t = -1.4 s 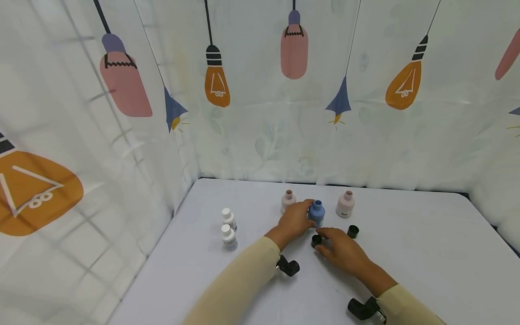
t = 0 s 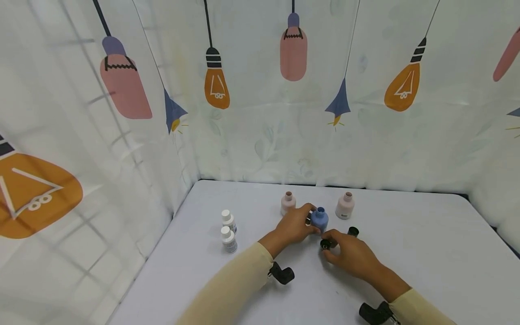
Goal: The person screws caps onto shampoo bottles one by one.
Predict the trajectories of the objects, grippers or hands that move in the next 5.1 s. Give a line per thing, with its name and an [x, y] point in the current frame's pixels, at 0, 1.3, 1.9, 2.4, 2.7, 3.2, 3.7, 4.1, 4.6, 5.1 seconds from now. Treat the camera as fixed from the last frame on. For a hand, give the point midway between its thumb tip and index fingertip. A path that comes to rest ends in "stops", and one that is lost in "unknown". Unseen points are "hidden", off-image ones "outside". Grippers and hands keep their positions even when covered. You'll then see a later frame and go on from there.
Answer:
blue shampoo bottle: [320, 220] [320, 246] stops
black bottle cap: [326, 244] [336, 240] [332, 237] [334, 236] [333, 233] [326, 231] [321, 234] stops
left hand: [312, 223] [313, 249] stops
right hand: [317, 249] [329, 245] [325, 242] [324, 240] [322, 238] [316, 235] stops

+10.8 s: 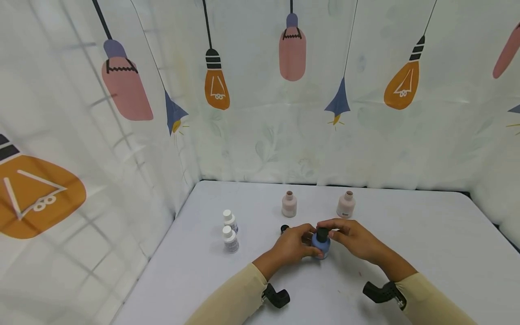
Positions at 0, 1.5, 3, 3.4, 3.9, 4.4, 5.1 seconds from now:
right hand: [316, 232] [318, 235] [314, 235] [314, 236] [317, 235] [314, 237] [326, 230]

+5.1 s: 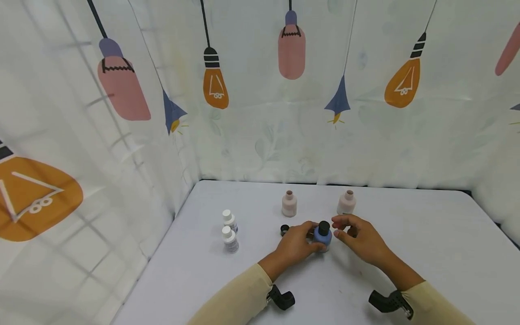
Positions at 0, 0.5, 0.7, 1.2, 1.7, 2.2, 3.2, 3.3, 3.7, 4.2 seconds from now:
pink shampoo bottle: [289, 204] [289, 204] [289, 204] [289, 204] [290, 204] [289, 204] [286, 207] [287, 207] [289, 211] [289, 221]
black bottle cap: [284, 229] [284, 229] [284, 229] [284, 229] [284, 229] [284, 229] [285, 231] [284, 231] [286, 233] [295, 237]
left hand: [317, 239] [306, 233] [293, 222] [279, 206] [280, 200] [282, 202] [279, 205] [279, 205] [281, 210] [282, 223]
right hand: [326, 230] [325, 240] [319, 247] [296, 251] [282, 246] [279, 235] [277, 232] [277, 232] [278, 237] [286, 241]

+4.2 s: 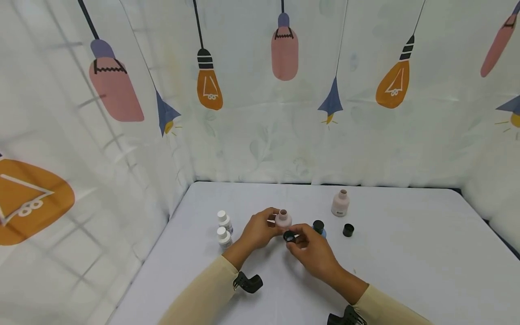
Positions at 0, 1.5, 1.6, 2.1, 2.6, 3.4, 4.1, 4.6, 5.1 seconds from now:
pink shampoo bottle: [284, 221] [282, 246] stops
left hand: [277, 223] [277, 250] stops

